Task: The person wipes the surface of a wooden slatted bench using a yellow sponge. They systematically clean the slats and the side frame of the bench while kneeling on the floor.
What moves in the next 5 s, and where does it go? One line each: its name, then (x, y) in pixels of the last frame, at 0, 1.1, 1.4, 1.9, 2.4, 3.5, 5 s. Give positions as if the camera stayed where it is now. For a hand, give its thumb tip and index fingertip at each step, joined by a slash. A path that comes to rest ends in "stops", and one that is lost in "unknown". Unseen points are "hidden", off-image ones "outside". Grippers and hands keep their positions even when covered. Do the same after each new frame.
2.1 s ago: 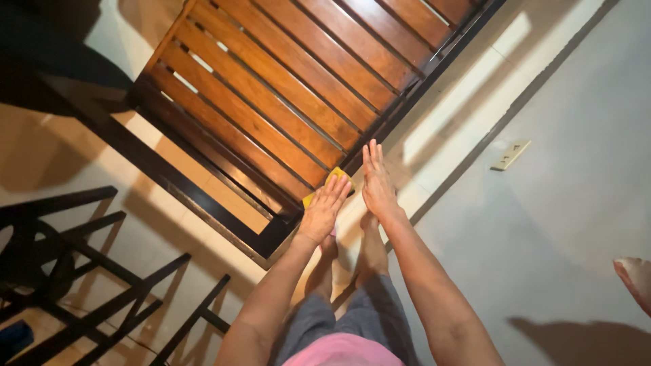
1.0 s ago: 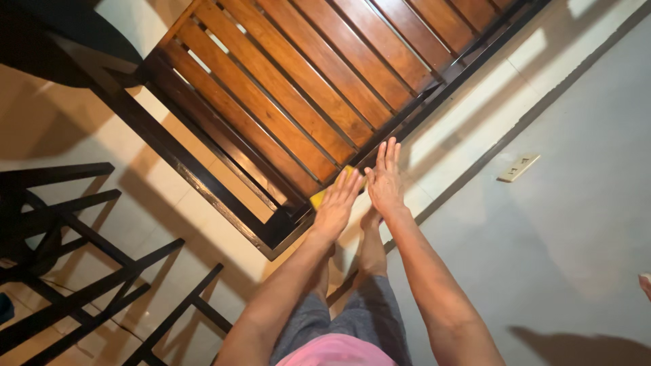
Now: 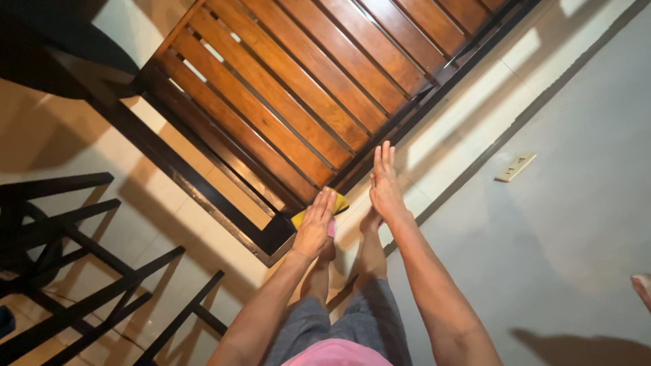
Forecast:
yellow sponge cloth with black edge: (319, 208) (377, 142) (385, 130) (402, 117) (409, 111) (346, 73) (366, 83)
left hand: (327, 222)/(333, 193) (386, 148)/(393, 119) (396, 138)/(402, 106) (418, 126)/(423, 93) (422, 122)/(429, 90) (352, 84)/(359, 66) (375, 97)/(383, 83)
right hand: (376, 175)/(379, 146) (407, 150)/(416, 133) (410, 144)/(421, 127) (425, 126)/(438, 109) (429, 120)/(443, 106) (414, 81)/(441, 64) (438, 78)/(437, 43)

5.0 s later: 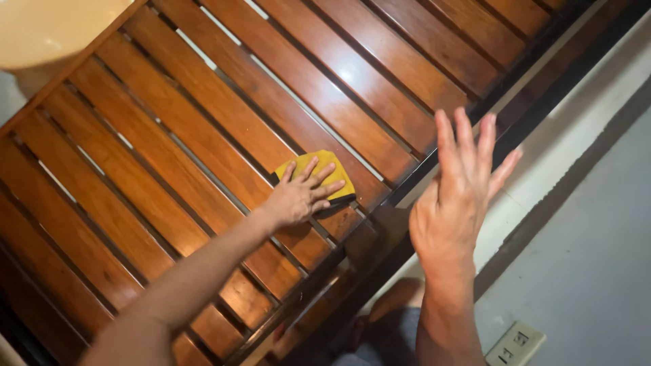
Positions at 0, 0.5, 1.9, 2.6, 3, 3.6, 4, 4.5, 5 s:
yellow sponge cloth with black edge: (315, 181) (317, 253) (319, 183) (332, 156) (295, 121) (328, 150) (329, 137) (328, 141) (363, 184)
left hand: (329, 204)/(342, 183) (266, 323)/(321, 269) (337, 208)/(346, 182) (352, 174)/(348, 147) (311, 128)/(308, 106) (344, 167)/(349, 141) (348, 148)/(344, 122) (348, 154)/(349, 130) (380, 205)/(389, 183)
right hand: (445, 183)/(441, 112) (448, 168)/(409, 131) (457, 154)/(422, 127) (454, 166)/(421, 141) (469, 169)/(443, 146) (504, 198)/(517, 163) (482, 182)/(449, 156) (460, 172)/(415, 164) (457, 169)/(421, 157)

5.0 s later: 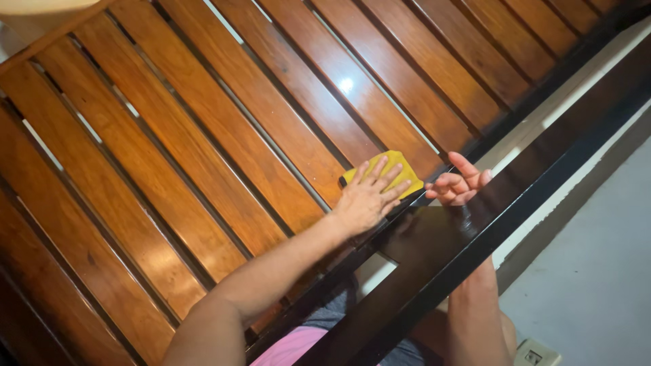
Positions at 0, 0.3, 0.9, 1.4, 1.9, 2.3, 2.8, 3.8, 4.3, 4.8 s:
yellow sponge cloth with black edge: (382, 179) (371, 152) (309, 76) (337, 118) (302, 70) (292, 52) (398, 158) (415, 125) (412, 155) (389, 189)
left hand: (398, 203)/(410, 181) (388, 173)/(396, 149) (328, 84)/(327, 61) (352, 129)/(350, 101) (320, 73)/(316, 51) (310, 55)/(302, 34) (415, 179)/(424, 155) (433, 146)/(440, 121) (427, 183)/(440, 160) (401, 216)/(415, 190)
right hand: (490, 172)/(452, 156) (492, 176)/(453, 161) (496, 177)/(458, 165) (494, 173)/(456, 160) (493, 178)/(456, 163) (492, 175)/(453, 161) (486, 172)/(447, 157) (509, 173)/(484, 151) (494, 167)/(465, 149) (493, 167)/(462, 150)

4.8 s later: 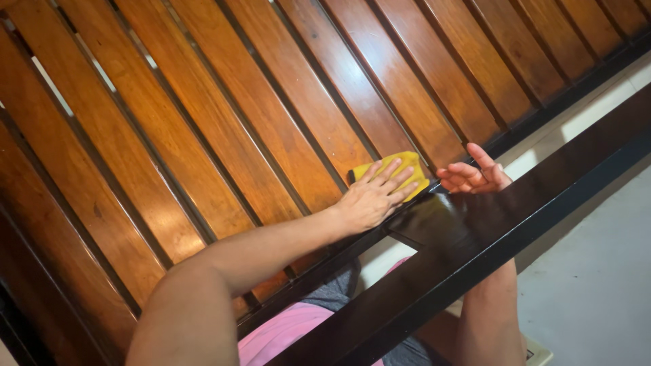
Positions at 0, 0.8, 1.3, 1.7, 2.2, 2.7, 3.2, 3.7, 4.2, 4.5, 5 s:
yellow sponge cloth with black edge: (390, 179) (371, 166) (334, 105) (397, 156) (365, 188) (303, 114) (327, 146) (287, 72) (289, 79) (272, 52) (320, 127)
left hand: (398, 207)/(416, 183) (392, 191)/(408, 168) (362, 115)/(363, 88) (420, 181)/(426, 153) (384, 213)/(398, 189) (327, 128)/(326, 97) (351, 164)/(353, 131) (313, 79)/(307, 49) (312, 82)/(306, 51) (296, 57)/(287, 27) (345, 142)/(341, 108)
right hand: (499, 168)/(470, 147) (496, 173)/(464, 156) (500, 173)/(467, 154) (494, 172)/(462, 153) (495, 171)/(461, 154) (495, 172)/(462, 157) (493, 171)/(460, 157) (497, 175)/(463, 159) (481, 182)/(472, 160) (441, 239)/(442, 225) (392, 262)/(374, 246)

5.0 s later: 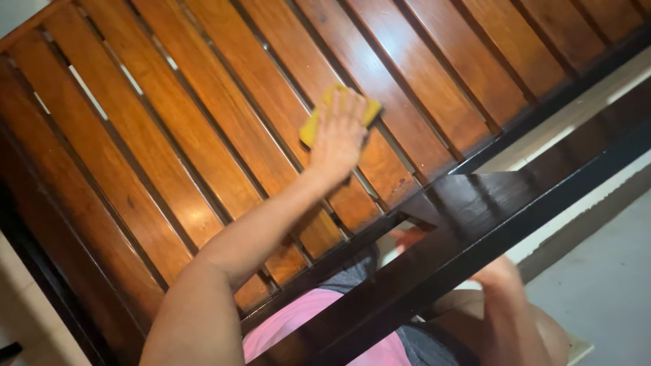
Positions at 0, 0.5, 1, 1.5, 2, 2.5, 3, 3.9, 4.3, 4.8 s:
yellow sponge cloth with black edge: (340, 118) (346, 197) (327, 208) (271, 129) (289, 170) (248, 94) (286, 194) (195, 111) (214, 146) (181, 131)
left hand: (366, 131)/(360, 97) (365, 225)/(380, 197) (346, 240)/(359, 215) (301, 141)/(297, 110) (317, 185)/(315, 152) (274, 100)/(268, 71) (313, 215)/(314, 182) (224, 112)/(213, 84) (241, 151)/(230, 122) (206, 127)/(193, 100)
right hand: (421, 253)/(401, 236) (374, 261)/(364, 249) (343, 225)/(335, 219) (356, 200)/(353, 164) (340, 208)/(332, 180) (330, 215)/(326, 173) stops

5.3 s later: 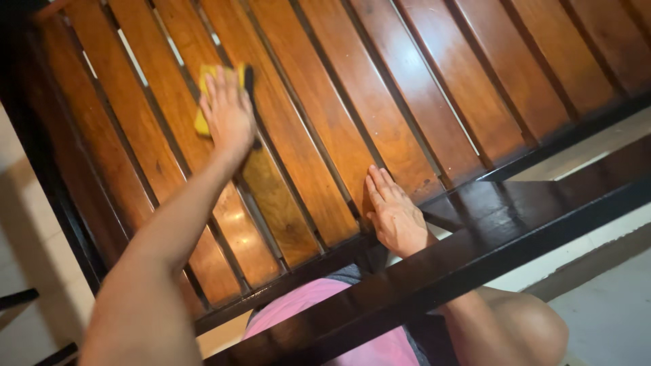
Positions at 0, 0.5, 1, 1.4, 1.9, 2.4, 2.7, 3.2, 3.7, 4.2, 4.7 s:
yellow sponge cloth with black edge: (224, 100) (319, 188) (330, 118) (372, 80) (450, 126) (463, 131) (445, 128) (640, 240) (508, 261) (498, 274) (453, 228)
left hand: (245, 93)/(233, 70) (336, 214)/(350, 187) (349, 142)/(361, 112) (398, 76)/(397, 49) (458, 156)/(486, 137) (453, 156)/(493, 141) (447, 142)/(466, 126) (634, 293)/outside (534, 273)/(563, 223) (517, 271)/(531, 235) (509, 227)/(481, 182)
right hand: (372, 217)/(370, 177) (377, 216)/(374, 179) (380, 231)/(383, 195) (408, 255)/(403, 234) (495, 231)/(499, 230) (510, 218)/(514, 218) (534, 225)/(547, 198) outside outside outside outside

